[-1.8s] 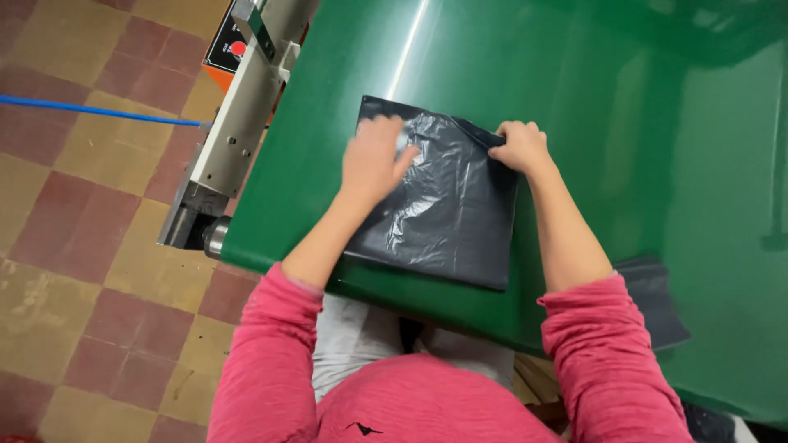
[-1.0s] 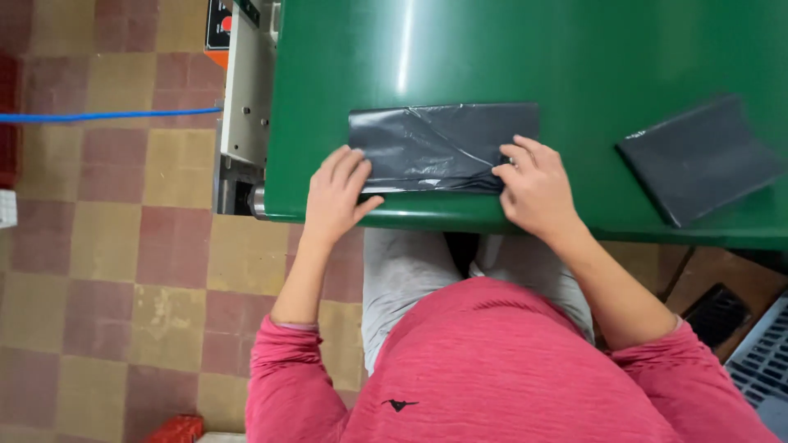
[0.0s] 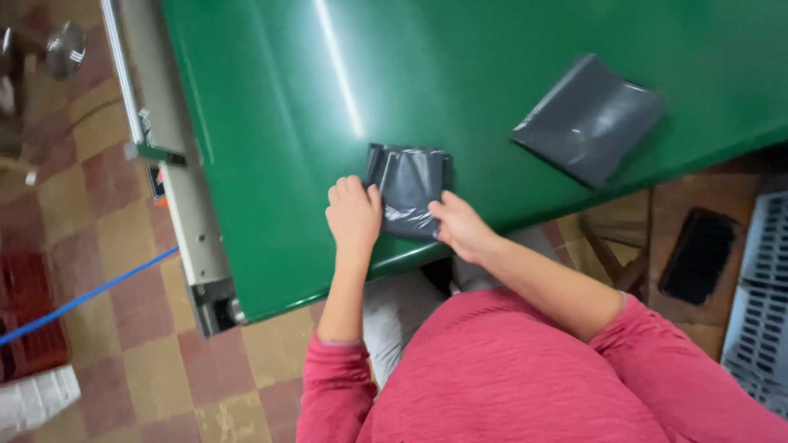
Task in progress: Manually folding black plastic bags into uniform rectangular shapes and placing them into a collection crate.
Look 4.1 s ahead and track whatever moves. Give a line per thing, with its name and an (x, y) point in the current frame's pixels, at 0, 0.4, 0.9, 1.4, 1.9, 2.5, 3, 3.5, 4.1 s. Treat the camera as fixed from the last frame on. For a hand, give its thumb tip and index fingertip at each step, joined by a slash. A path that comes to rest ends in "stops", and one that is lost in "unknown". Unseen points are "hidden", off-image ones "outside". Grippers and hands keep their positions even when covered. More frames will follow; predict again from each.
black plastic bag: (409, 190) (610, 113) (620, 119) outside outside hidden hidden hidden hidden
black plastic bag: (589, 119) (641, 133) (726, 154) outside outside hidden hidden hidden hidden
black plastic bag: hidden hidden hidden hidden hidden hidden outside outside (635, 95)
left hand: (376, 188)/(358, 189) (548, 112)/(532, 106) (585, 104)/(565, 86) outside (564, 192)/(564, 174) (564, 224)/(561, 196) (533, 255)/(532, 213) (563, 233)/(578, 181) (595, 146)/(589, 137)
right hand: (431, 202)/(425, 197) (630, 129)/(684, 104) (646, 130)/(715, 89) outside outside outside (652, 197)/(647, 181) (655, 199)/(653, 184) (764, 123)/outside

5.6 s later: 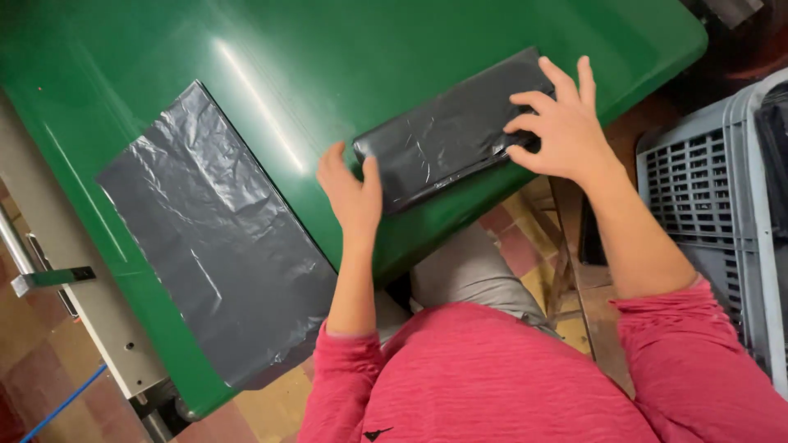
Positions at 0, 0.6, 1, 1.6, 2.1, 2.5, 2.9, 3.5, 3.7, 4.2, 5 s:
black plastic bag: (453, 129) (467, 143) (489, 143) (478, 198) stops
black plastic bag: (219, 234) (219, 234) (219, 234) (219, 234) (249, 247) (302, 233) (305, 205) (300, 215) (310, 230) (277, 210) (322, 192)
left hand: (372, 157)/(347, 139) (430, 215)/(403, 164) (449, 134)/(451, 174) (426, 193)/(399, 182) (233, 380)/(197, 377) (229, 440)/(219, 427) (144, 249)/(143, 245) (184, 232)/(199, 222) (118, 255)/(185, 234) (199, 327)/(160, 314) (245, 223)/(235, 228)
right hand: (510, 144)/(506, 128) (492, 131)/(516, 88) (484, 210)/(473, 193) (508, 220)/(523, 199) (299, 347)/(264, 352) (378, 347)/(354, 343) (281, 168)/(281, 161) (254, 165)/(248, 151) (266, 202)/(253, 198) (277, 251)/(256, 246) (308, 230)/(297, 222)

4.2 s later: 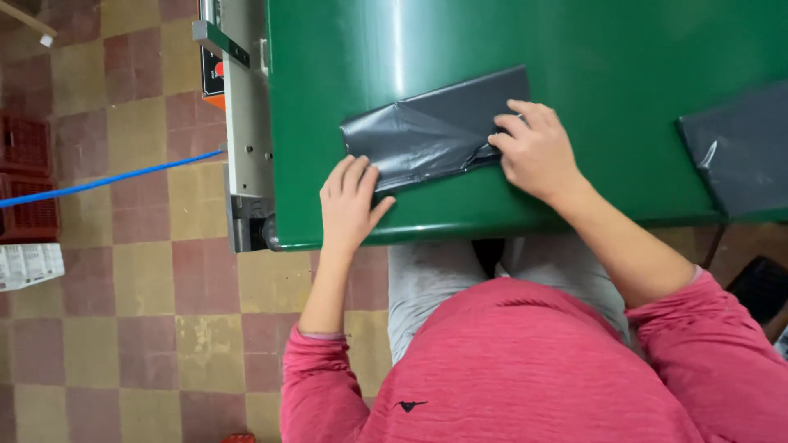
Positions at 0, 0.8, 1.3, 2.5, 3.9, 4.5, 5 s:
black plastic bag: (741, 150) (741, 150) (741, 150) outside hidden hidden hidden
black plastic bag: (437, 130) (478, 134) (598, 142) (764, 137) hidden hidden hidden
black plastic bag: hidden hidden hidden hidden outside (774, 126) outside
left hand: (390, 195)/(371, 166) (462, 119)/(442, 122) (623, 129)/(620, 119) outside (655, 267)/(680, 217) (689, 275)/(724, 258) (729, 85)/(725, 85)
right hand: (501, 156)/(487, 141) (520, 151)/(510, 140) (666, 175)/(697, 160) outside (781, 279)/outside (751, 276)/(758, 254) outside

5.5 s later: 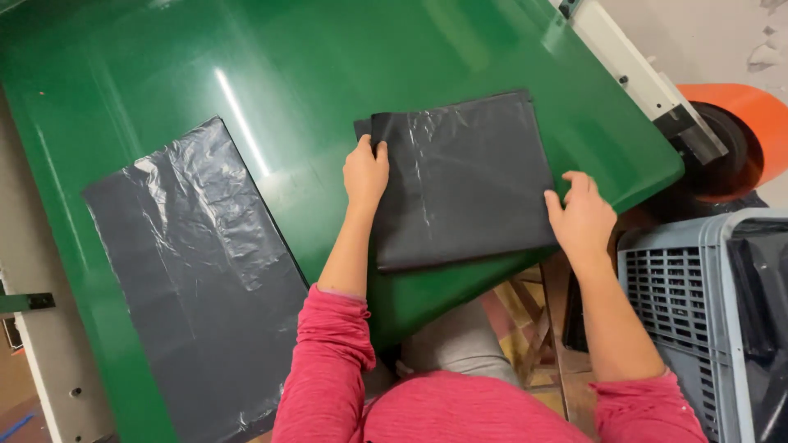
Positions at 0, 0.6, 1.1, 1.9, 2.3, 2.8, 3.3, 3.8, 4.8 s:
black plastic bag: (458, 180) (461, 175) (479, 205) (505, 225) (512, 219) (488, 227) stops
black plastic bag: (197, 283) (197, 283) (197, 283) (197, 283) (197, 283) (197, 283) (230, 293) (288, 302) (277, 263)
left hand: (381, 141)/(369, 136) (434, 184)/(428, 167) (388, 202)/(381, 190) (460, 292)/(445, 286) (472, 196)/(466, 207) (461, 287)/(431, 262) outside/(172, 436) (187, 421)/(178, 407) (112, 282)/(183, 259)
right hand: (548, 190)/(567, 170) (483, 127)/(482, 102) (537, 236)/(539, 218) (465, 301)/(461, 267) (533, 248)/(521, 234) (491, 311)/(511, 291) (305, 410)/(271, 407) (371, 314)/(367, 302) (281, 246)/(264, 239)

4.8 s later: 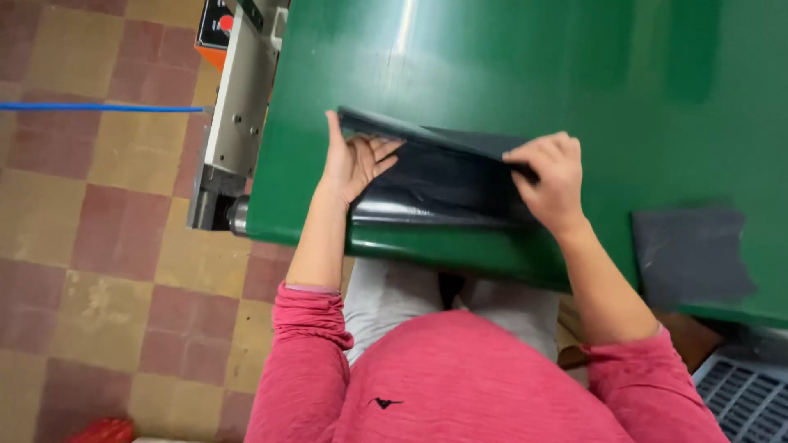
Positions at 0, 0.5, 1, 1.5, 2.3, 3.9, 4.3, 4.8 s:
black plastic bag: (692, 255) (692, 255) (692, 255) (692, 255) (750, 271) hidden hidden hidden
black plastic bag: (441, 172) (432, 181) (462, 191) (487, 184) (727, 245) hidden hidden hidden
left hand: (331, 111)/(390, 124) (368, 244)/(353, 212) (425, 190)/(437, 208) (480, 178)/(465, 164) (765, 234)/(769, 201) (687, 418)/(715, 390) (617, 388)/(653, 363) (711, 393)/(743, 389)
right hand: (513, 166)/(512, 150) (496, 236)/(489, 223) (448, 271)/(441, 257) (526, 224)/(514, 209) outside outside (735, 371)/(746, 359) (738, 379)/(757, 362)

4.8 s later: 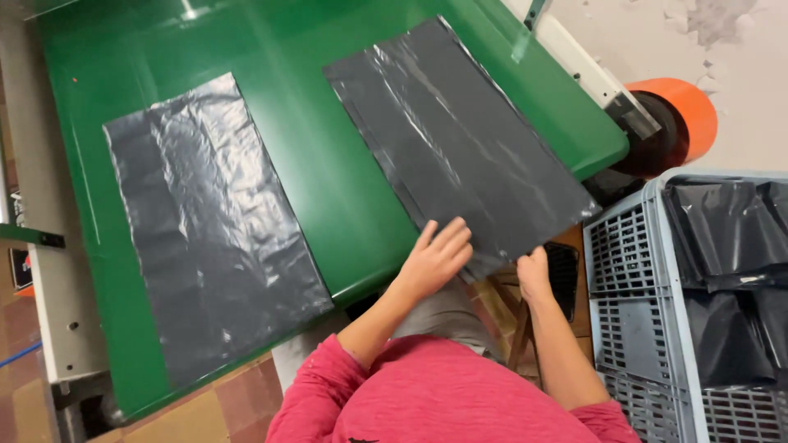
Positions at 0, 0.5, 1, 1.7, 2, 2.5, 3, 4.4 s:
black plastic bag: (458, 148) (444, 162) (428, 151) (435, 148) (452, 159) (482, 154) (495, 160) (431, 252)
black plastic bag: (215, 231) (215, 231) (215, 231) (215, 231) (215, 231) (215, 231) (215, 231) (219, 297)
left hand: (453, 257)/(462, 240) (386, 147)/(387, 146) (356, 126)/(347, 125) (400, 137)/(394, 130) (352, 153)/(398, 149) (446, 162)/(430, 133) (441, 233)/(431, 215) (220, 404)/(182, 373)
right hand: (516, 247)/(517, 228) (538, 179)/(538, 167) (497, 151)/(522, 113) (456, 101)/(452, 83) (502, 128)/(495, 115) (467, 155)/(466, 133) (487, 193)/(494, 159) (308, 362)/(269, 345)

